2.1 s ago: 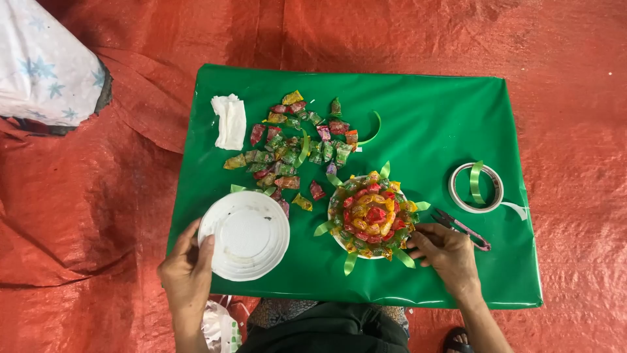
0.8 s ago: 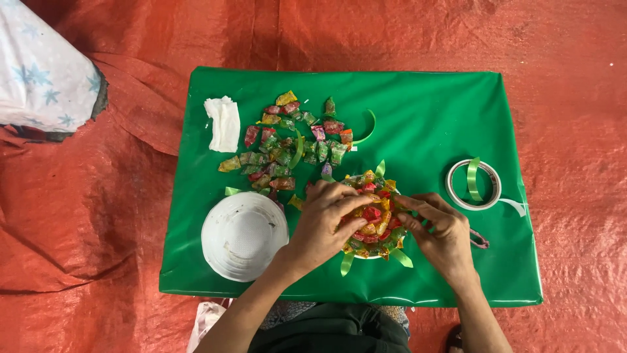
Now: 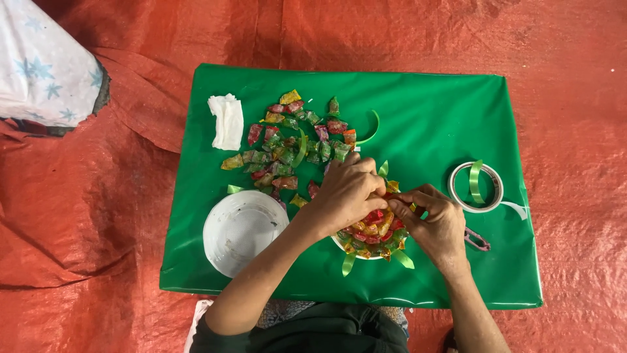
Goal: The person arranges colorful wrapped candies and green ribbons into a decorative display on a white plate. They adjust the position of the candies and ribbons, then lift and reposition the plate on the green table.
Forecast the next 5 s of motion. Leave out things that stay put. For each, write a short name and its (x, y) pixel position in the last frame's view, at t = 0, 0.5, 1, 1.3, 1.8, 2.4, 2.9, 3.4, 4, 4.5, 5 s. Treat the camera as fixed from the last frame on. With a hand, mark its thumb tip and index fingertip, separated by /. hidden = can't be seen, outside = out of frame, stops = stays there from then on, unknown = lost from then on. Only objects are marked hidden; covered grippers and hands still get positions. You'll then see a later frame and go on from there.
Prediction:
left hand: (382, 202)/(378, 199) (380, 202)/(375, 200) (380, 199)/(377, 196) (378, 197)/(377, 197) (378, 196)/(376, 195) (374, 198)/(370, 199) (373, 197)/(374, 193) (342, 200)/(343, 187) (315, 210)/(315, 199) (355, 224)/(352, 208) (357, 221)/(354, 205)
right hand: (388, 202)/(392, 200) (389, 200)/(393, 201) (390, 203)/(392, 205) (386, 201)/(390, 205) (398, 207)/(400, 197) (390, 219)/(391, 204) (417, 217)/(418, 203) (400, 232)/(404, 224) (443, 236)/(444, 236) (406, 232)/(411, 222) (395, 228)/(401, 215)

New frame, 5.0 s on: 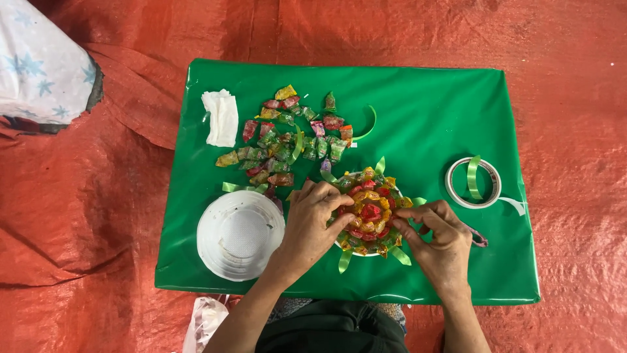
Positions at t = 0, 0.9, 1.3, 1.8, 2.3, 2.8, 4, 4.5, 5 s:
empty white plate: (241, 235) (241, 235) (235, 234) (198, 237) (210, 235) stops
plate with candy flower arrangement: (369, 213) (369, 213) (369, 213) (369, 213) (369, 213) (368, 212) (394, 202) (401, 207) (401, 223)
left hand: (354, 218)/(350, 202) (201, 220)/(190, 206) (210, 227)/(199, 207) (172, 234)/(161, 222) (163, 221)/(142, 214) (311, 197)/(311, 167) (337, 165)/(339, 149) (347, 174)/(346, 156) (334, 244)/(327, 209)
right hand: (392, 225)/(398, 212) (469, 231)/(474, 232) (456, 235)/(457, 237) (440, 243)/(437, 234) (419, 236)/(417, 222) (414, 236)/(413, 218) (452, 229)/(448, 211) (458, 231)/(450, 217) (459, 198)/(439, 202)

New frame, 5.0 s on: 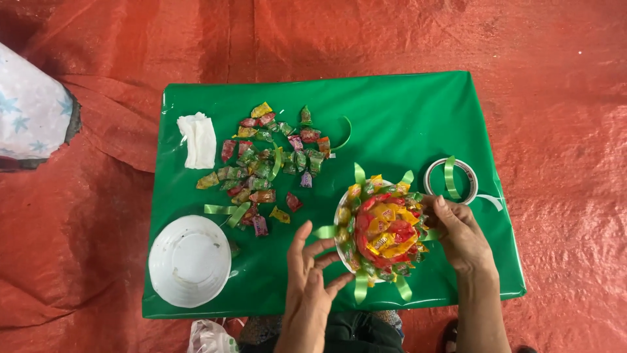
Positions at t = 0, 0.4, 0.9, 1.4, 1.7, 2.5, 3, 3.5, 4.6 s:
plate with candy flower arrangement: (382, 230) (379, 230) (366, 233) (368, 234) (368, 233) (375, 190) (393, 155) (395, 139) (405, 122)
left hand: (313, 259)/(309, 222) (325, 282)/(309, 243) (318, 274)/(303, 245) (322, 280)/(305, 251) (315, 276)/(300, 247) (300, 165)/(299, 151) (351, 68)/(349, 78) (370, 47)/(350, 64) (384, 43)/(364, 60)
right hand: (438, 200)/(420, 205) (419, 183)/(398, 190) (398, 184)/(385, 198) (393, 180)/(383, 195) (398, 180)/(385, 190) (439, 183)/(419, 181) (454, 195)/(433, 182) (454, 184)/(430, 170) (456, 162)/(440, 151)

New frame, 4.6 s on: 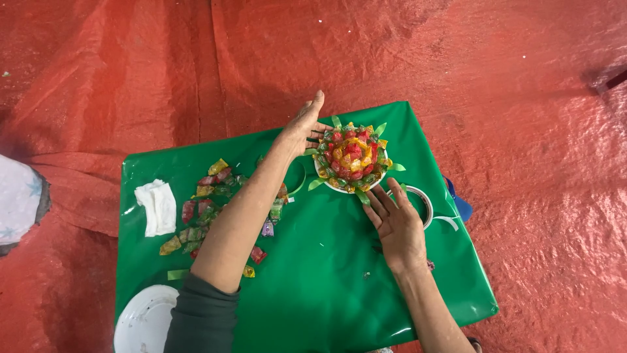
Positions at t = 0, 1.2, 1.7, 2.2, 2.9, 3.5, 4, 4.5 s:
empty white plate: (149, 324) (149, 324) (162, 333) (285, 297) (306, 289) stops
red wrapped candy: hidden hidden hidden (116, 267) (116, 267) (129, 260) (148, 281) (202, 263)
left hand: (320, 89)/(311, 102) (106, 233)/(117, 205) (127, 329)/(127, 333) (243, 290)/(249, 285) (119, 288)/(95, 278) (152, 263)/(136, 255) (156, 267)/(160, 264) (218, 261)/(217, 259)
right hand: (401, 191)/(389, 180) (414, 200)/(416, 186) (396, 204)/(395, 193) (374, 209)/(372, 203) (346, 226)/(340, 222) (340, 228)/(335, 224) (340, 229)/(336, 224) (315, 257)/(312, 236)

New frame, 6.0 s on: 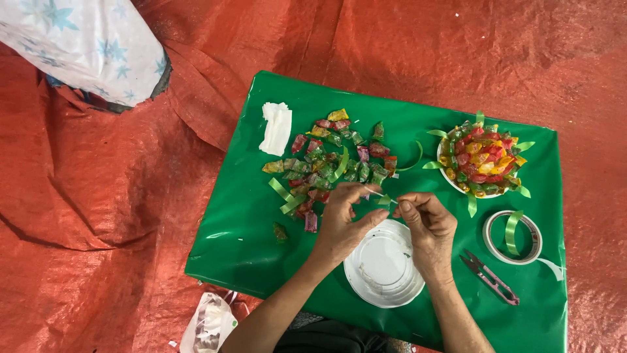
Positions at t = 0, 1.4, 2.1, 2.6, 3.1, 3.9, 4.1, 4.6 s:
short green ribbon piece: (279, 189) (280, 188) (263, 196) hidden hidden (250, 208) stops
short green ribbon piece: (293, 203) (293, 203) (293, 203) (287, 200) (263, 199) stops
green ribbon piece: (342, 163) (342, 163) (342, 163) (342, 163) (342, 163) (342, 163) (342, 163) (344, 150)
thin white tape strip: (385, 197) (397, 203) (394, 201) (393, 201) (394, 202) (394, 202) (395, 202) (401, 203)
left hand: (388, 214)/(379, 187) (277, 183)/(271, 182) (254, 198)/(259, 192) (284, 212)/(277, 213) (252, 205)/(253, 202) (328, 210)/(323, 189) (335, 191)/(324, 176) (339, 135)/(344, 141)
right hand: (404, 200)/(400, 198) (412, 197)/(414, 196) (406, 201)/(406, 200) (405, 200)/(404, 200) (408, 200)/(407, 199) (405, 202)/(405, 203) (407, 201)/(408, 203) (419, 198)/(419, 199)

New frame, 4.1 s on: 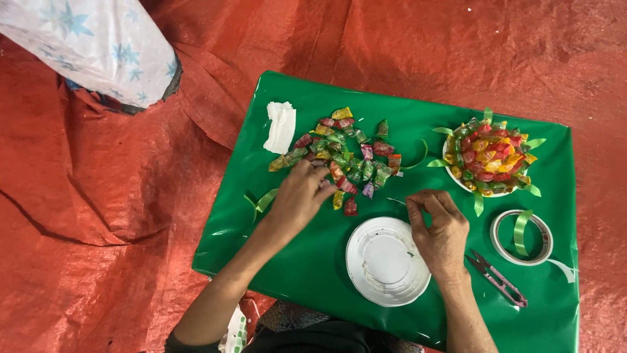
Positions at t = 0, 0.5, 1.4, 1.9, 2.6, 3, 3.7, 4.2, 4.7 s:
green ribbon piece: (345, 154) (347, 148) (270, 209) (276, 220) stops
curved green ribbon piece: (424, 155) (424, 155) (424, 155) (423, 153) (280, 171) (266, 207) (266, 207) (266, 207) hidden
left hand: (337, 190)/(327, 175) (342, 134)/(347, 139) (272, 193)/(275, 189) (409, 171)/(403, 162) (283, 189)/(277, 178) (270, 225)/(265, 222) (259, 162)/(255, 153) (278, 143)/(259, 129) (299, 177)/(291, 172)
right hand: (409, 200)/(409, 202) (422, 197)/(421, 197) (422, 196)/(423, 197) (489, 193)/(488, 187) (467, 195)/(462, 192) (454, 195)/(449, 193) (452, 196)/(448, 194) (451, 195)/(447, 193) (437, 197)/(429, 192)

